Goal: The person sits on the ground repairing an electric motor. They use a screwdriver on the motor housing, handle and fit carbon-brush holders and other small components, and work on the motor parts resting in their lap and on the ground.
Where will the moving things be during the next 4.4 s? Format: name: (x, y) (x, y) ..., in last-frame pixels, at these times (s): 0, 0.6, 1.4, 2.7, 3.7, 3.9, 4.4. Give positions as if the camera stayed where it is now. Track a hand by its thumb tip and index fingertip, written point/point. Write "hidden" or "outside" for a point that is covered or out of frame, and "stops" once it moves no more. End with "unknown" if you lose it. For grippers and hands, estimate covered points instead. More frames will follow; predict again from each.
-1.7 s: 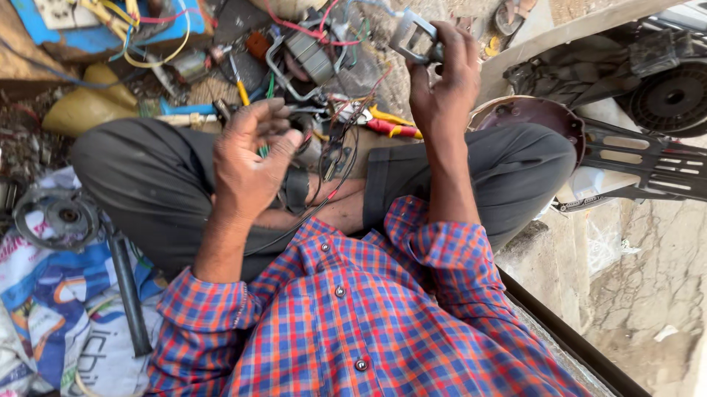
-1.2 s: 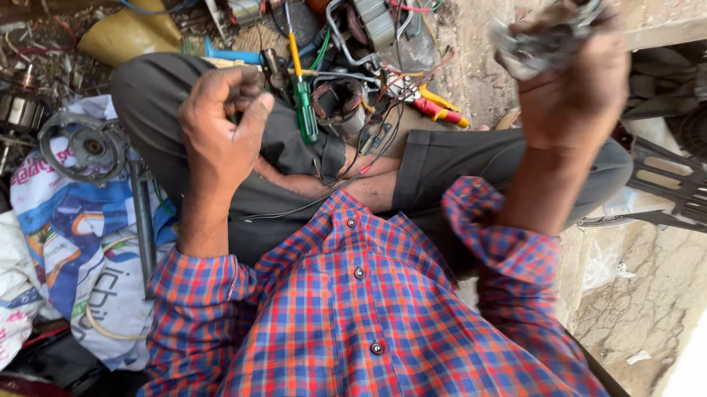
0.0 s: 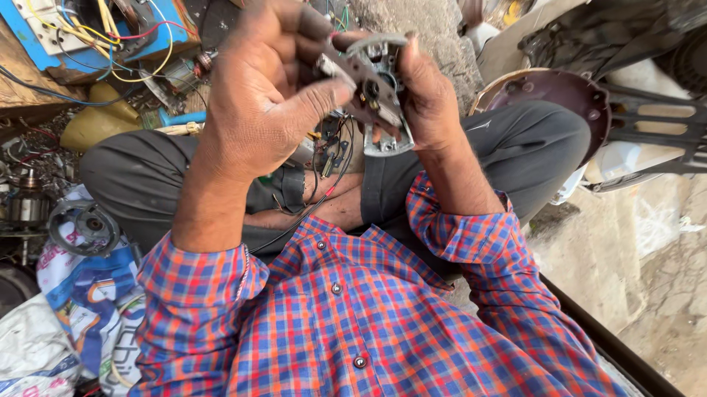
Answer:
grey metal motor end bracket: (381, 93) (378, 90) (384, 83) (369, 82) (363, 63) (365, 60) (371, 59)
dark carbon-brush holder plate: (362, 88) (376, 91) (380, 83) (365, 91) (357, 67) (365, 75) (361, 75)
left hand: (345, 83)/(323, 25) (363, 80)/(336, 56) (351, 77)/(319, 55) (354, 59)/(340, 54) (378, 85)/(344, 61) (382, 94)/(354, 57) (392, 83)/(367, 52)
right hand: (421, 37)/(348, 41) (418, 47)/(363, 37) (428, 42)/(382, 35) (405, 50)/(361, 43) (393, 52)/(363, 31) (392, 53)/(362, 31) (404, 57)/(371, 22)

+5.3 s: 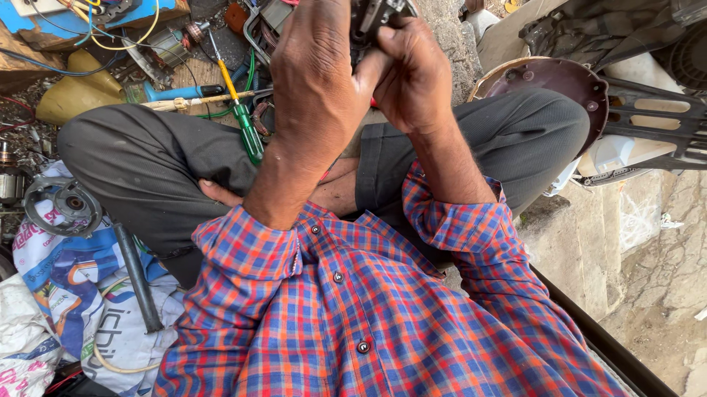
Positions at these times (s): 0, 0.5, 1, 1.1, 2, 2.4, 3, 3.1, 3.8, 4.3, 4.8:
grey metal motor end bracket: (378, 17) (355, 63) (355, 58) (349, 55) (336, 54) (340, 47) (340, 62) (338, 63) (366, 31) (394, 12) outside
dark carbon-brush holder plate: (373, 17) (353, 63) (352, 56) (345, 56) (326, 56) (333, 54) (339, 58) (337, 59) (357, 34) (393, 10) (387, 5)
left hand: (388, 41)/outside (337, 54)/(320, 24) (330, 80)/(312, 42) (346, 118)/(310, 59) (356, 88)/(325, 34) (367, 69)/(322, 31) (320, 59)/(317, 45) (319, 56)/(317, 44) (296, 37)/(288, 25) (240, 103)/(236, 97) (335, 119)/(331, 114)
right hand: (393, 32)/(368, 0) (364, 70)/(350, 15) (364, 72)/(347, 16) (363, 75)/(347, 15) (368, 41)/(350, 3) (358, 43)/(339, 25) (355, 64)/(341, 18) (357, 64)/(344, 19) (373, 48)/(363, 12) (404, 5)/outside (397, 16)/outside

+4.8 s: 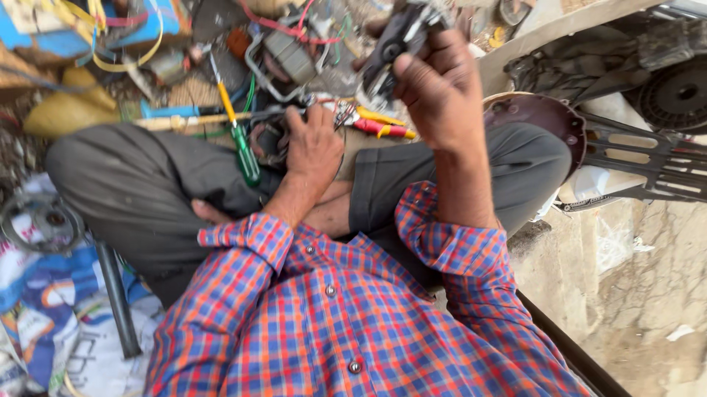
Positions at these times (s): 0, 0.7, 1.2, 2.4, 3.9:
grey metal motor end bracket: (402, 46) (384, 73) (377, 79) (370, 89) (365, 89)
dark carbon-brush holder plate: (393, 51) (381, 68) (381, 76) (369, 86) (369, 87)
left hand: (331, 142)/(328, 137) (352, 39)/(348, 25) (370, 62)/(362, 52) (354, 74)/(354, 62) (360, 72)/(362, 56)
right hand: (402, 61)/(398, 20) (391, 77)/(385, 16) (388, 80)/(385, 23) (385, 81)/(375, 29) (379, 84)/(373, 35)

